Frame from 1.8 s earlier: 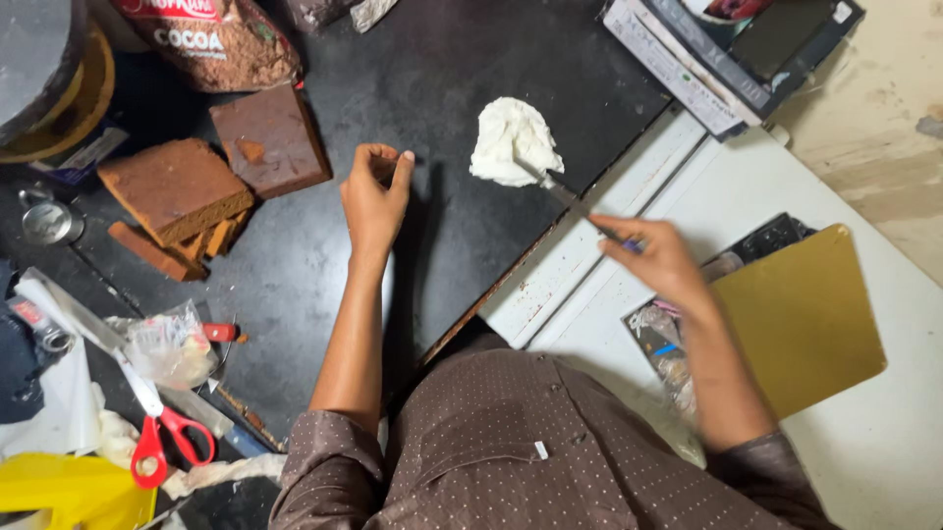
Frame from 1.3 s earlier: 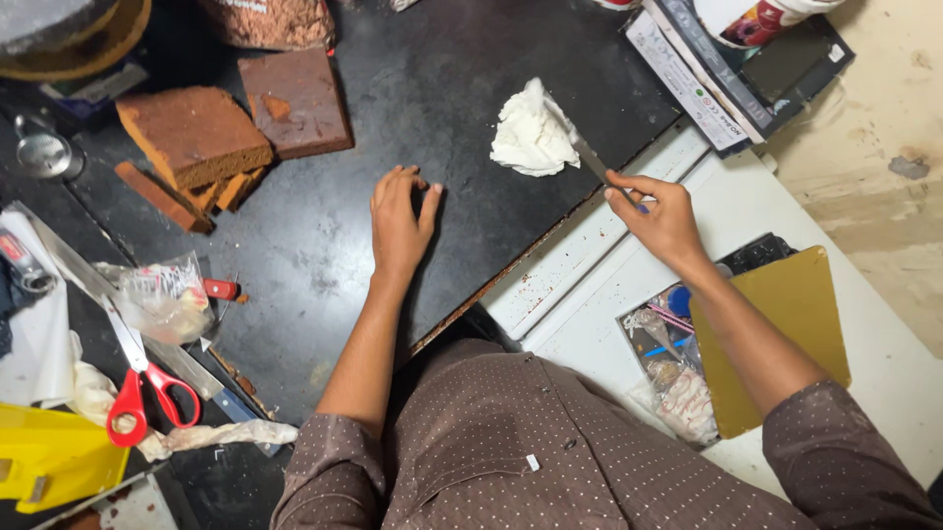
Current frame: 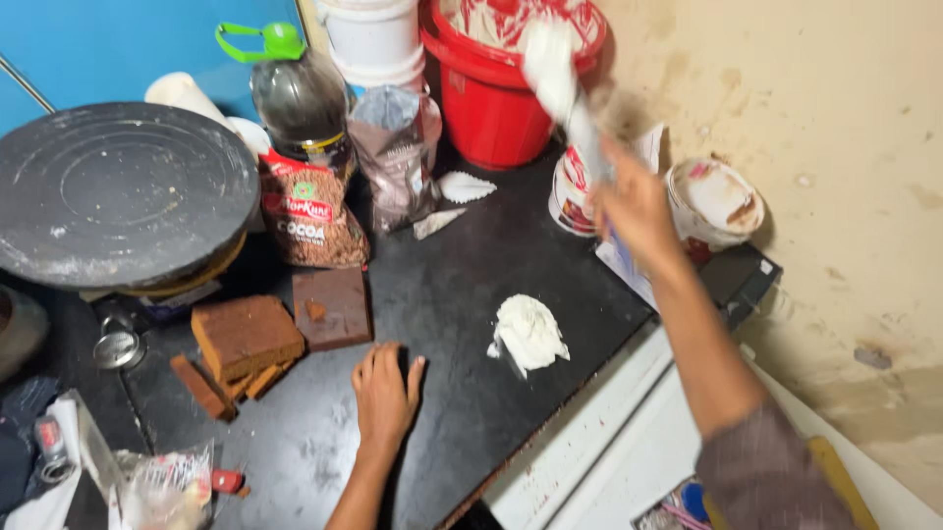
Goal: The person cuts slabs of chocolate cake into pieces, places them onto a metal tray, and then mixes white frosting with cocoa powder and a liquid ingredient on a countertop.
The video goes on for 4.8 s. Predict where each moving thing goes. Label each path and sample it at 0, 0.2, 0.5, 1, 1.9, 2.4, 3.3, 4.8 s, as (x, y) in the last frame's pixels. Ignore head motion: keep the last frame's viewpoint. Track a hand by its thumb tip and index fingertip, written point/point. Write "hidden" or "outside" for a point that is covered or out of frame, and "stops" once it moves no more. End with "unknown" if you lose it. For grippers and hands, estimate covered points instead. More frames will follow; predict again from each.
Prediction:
palette knife with purple handle: (586, 144) (566, 53) (571, 187) (538, 357) (551, 364) (544, 345) (556, 351) (564, 347)
MorKund cocoa powder bag: (309, 216) (309, 216) (309, 216) (309, 216) (309, 216) (309, 216) (421, 199) (391, 283)
left hand: (421, 361)/(398, 344) (416, 354)/(392, 338) (415, 352)/(390, 340) (412, 360)/(388, 348) (405, 367)/(381, 355) (400, 362)/(374, 350) (402, 330)/(401, 320) (400, 342)/(375, 310)
right hand: (598, 192)/(604, 143) (575, 67)/(573, 25) (570, 198)/(566, 164) (557, 380)/(555, 369) (547, 380)/(540, 372) (548, 360)/(545, 341) (425, 175)/(420, 190) (578, 376)/(566, 360)

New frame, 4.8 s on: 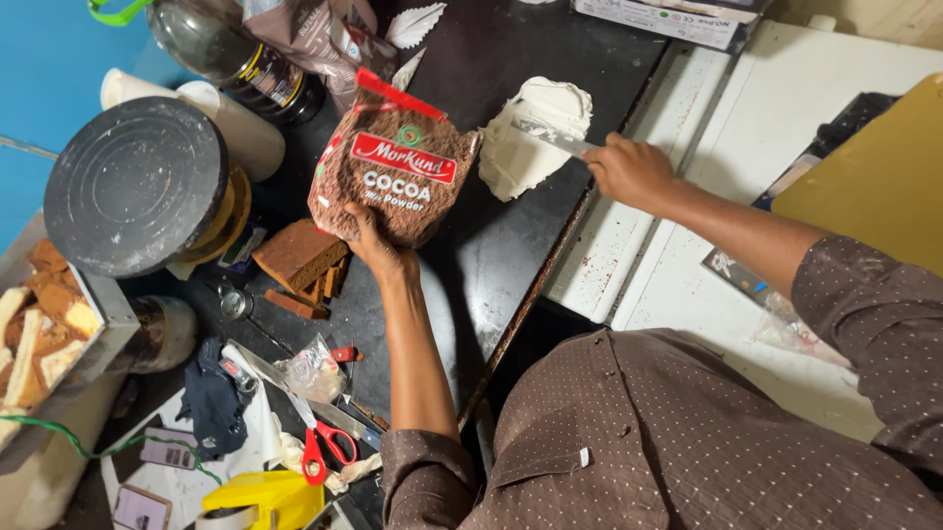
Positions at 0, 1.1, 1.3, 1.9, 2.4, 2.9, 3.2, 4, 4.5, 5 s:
palette knife with purple handle: (585, 150) (586, 151) (584, 148) (569, 155) (569, 159) (568, 165) (563, 166) (560, 168) (549, 176) (526, 170)
MorKund cocoa powder bag: (395, 169) (394, 164) (396, 168) (402, 179) (398, 181) (408, 189) (398, 184) (399, 187) (391, 203) (393, 210)
left hand: (353, 212)/(351, 196) (364, 191)/(337, 185) (367, 193)/(338, 187) (369, 202)/(339, 198) (362, 208)/(339, 205) (371, 210)/(338, 208) (362, 212)/(334, 212) (354, 222)/(339, 221) (328, 270)/(360, 235) (327, 273)/(358, 225)
right hand: (597, 172)/(582, 163) (599, 168)/(592, 158) (596, 164)/(590, 154) (579, 173)/(578, 162) (580, 176)/(580, 167) (577, 181)/(577, 174) (575, 181)/(574, 174) (571, 180)/(571, 174) (557, 187)/(552, 166) (492, 229)/(486, 212)

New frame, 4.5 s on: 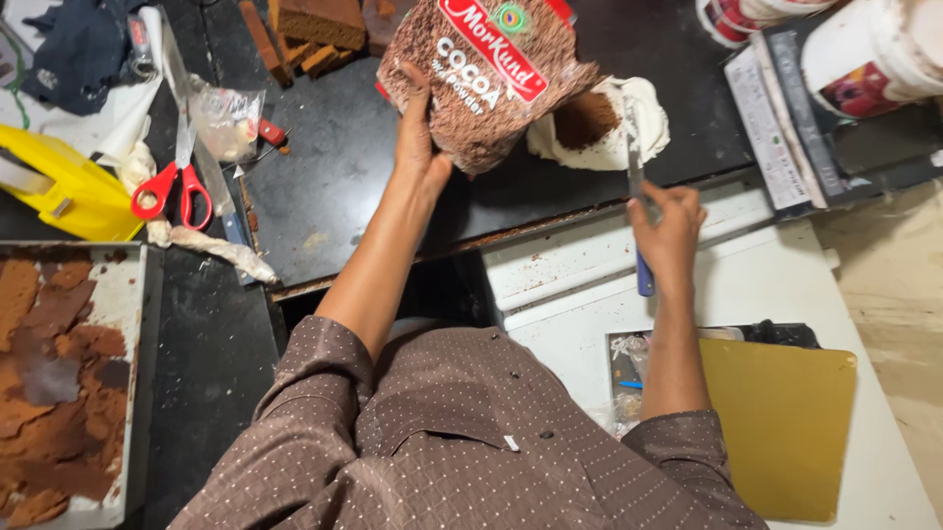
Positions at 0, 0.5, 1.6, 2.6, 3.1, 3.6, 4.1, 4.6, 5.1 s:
palette knife with purple handle: (637, 188) (639, 232) stops
MorKund cocoa powder bag: (479, 66) (471, 75) outside outside stops
Fortune oil pouch: hidden hidden outside outside outside outside (448, 134) (449, 134) (558, 169)
left hand: (407, 73)/(442, 68) (398, 74)/(453, 58) outside (499, 6)/(500, 11) outside outside (428, 122)/(390, 142) (444, 117)/(385, 77) (553, 132)/(535, 124)
right hand: (631, 202)/(643, 183) (573, 188)/(581, 170) outside outside unknown

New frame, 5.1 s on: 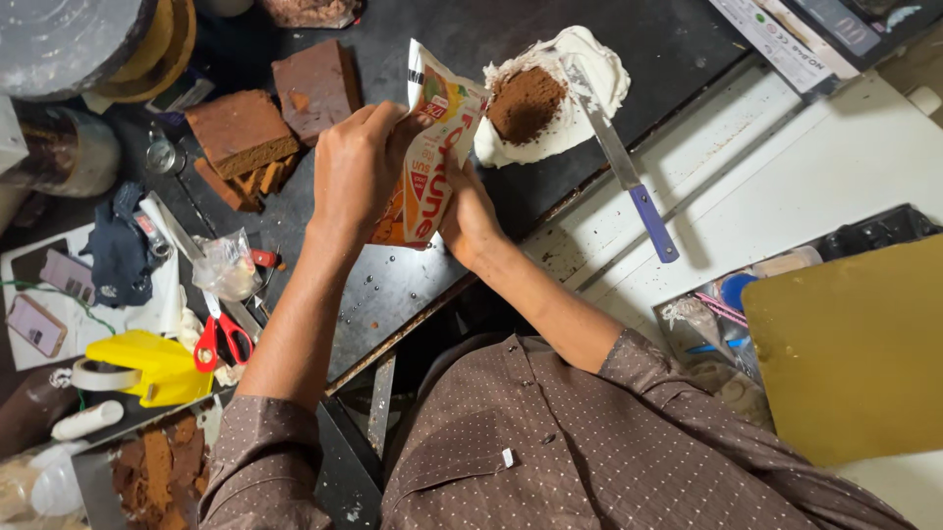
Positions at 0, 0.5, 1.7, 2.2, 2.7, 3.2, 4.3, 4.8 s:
palette knife with purple handle: (622, 165) (622, 165) (622, 165) (622, 165) (622, 165) (622, 165) (582, 103) (533, 96)
Fortune oil pouch: (430, 155) (436, 147) (441, 120) (438, 114) (441, 119) (429, 111) hidden hidden
left hand: (420, 119)/(404, 119) (434, 113)/(414, 113) (454, 67)/(439, 65) (459, 58)/(443, 54) (455, 70)/(444, 63) (427, 74)/(408, 71) unknown
right hand: (452, 153)/(437, 139) (452, 155)/(440, 141) (464, 122)/(433, 114) (467, 116)/(446, 105) (462, 135)/(459, 114) (464, 131)/(454, 124) (586, 117)/(580, 87) (546, 112)/(543, 96)

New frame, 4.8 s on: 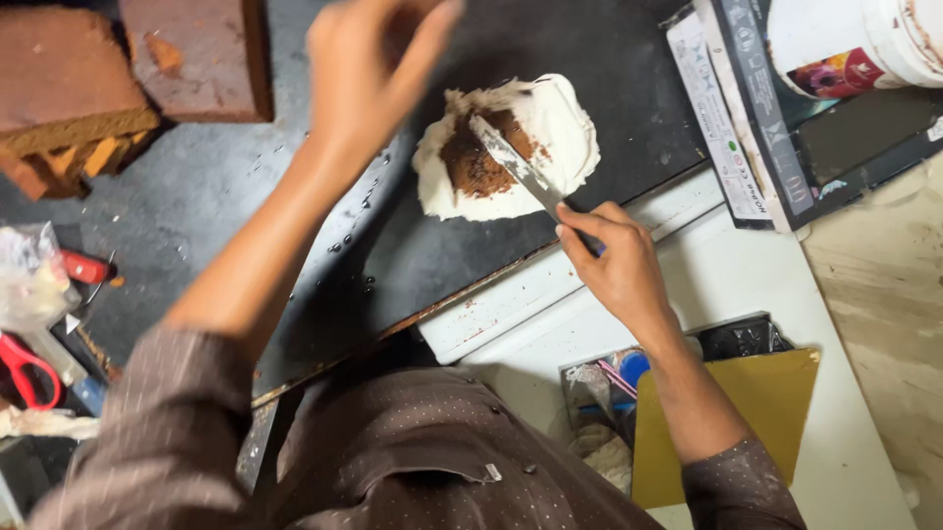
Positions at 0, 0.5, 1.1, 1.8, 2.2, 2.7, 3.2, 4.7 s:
palette knife with purple handle: (548, 197) (522, 253) (555, 234) (587, 249) (667, 250) (770, 318) stops
Fortune oil pouch: hidden hidden hidden outside outside outside (532, 221) (495, 239)
left hand: (398, 48)/(390, 48) (279, 271)/(249, 257) (274, 265)/(244, 251) (744, 23)/outside outside outside (637, 134)/(611, 103) (578, 134)/(558, 107)
right hand: (564, 234)/(563, 211) (537, 264)/(539, 242) (577, 233)/(577, 220) (569, 261)/(569, 240) (647, 229)/(662, 204) outside (486, 206)/(485, 167) (441, 243)/(465, 193)

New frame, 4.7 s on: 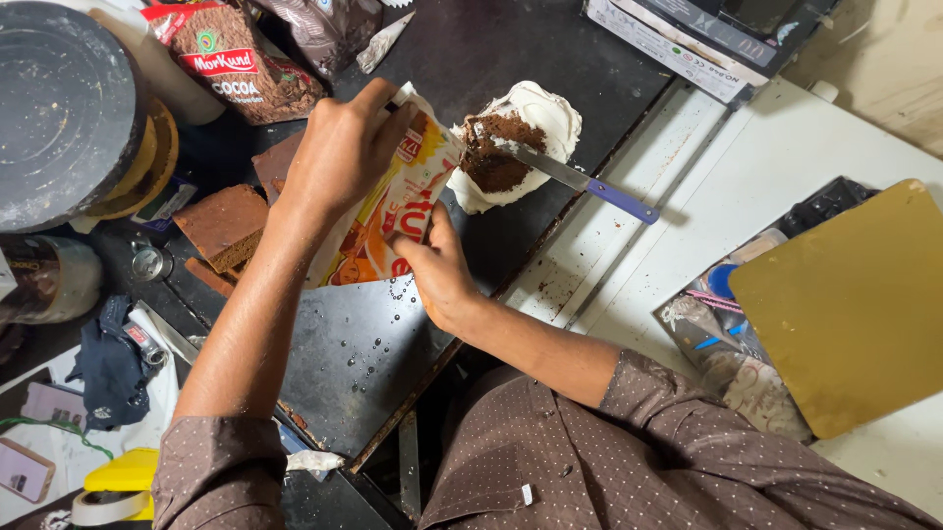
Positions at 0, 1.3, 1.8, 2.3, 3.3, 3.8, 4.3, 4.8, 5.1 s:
palette knife with purple handle: (575, 178) (479, 161) (476, 170) (456, 157) (475, 210) (481, 209) (465, 210) (486, 201) (470, 219)
right hand: (393, 237)/(403, 199) (523, 201)/(519, 173) (521, 208)/(520, 190) (506, 186)/(503, 171) (524, 212)/(527, 199) (522, 206)/(523, 195) (514, 210)/(518, 200) (527, 210)/(532, 201) (513, 220)/(519, 208)

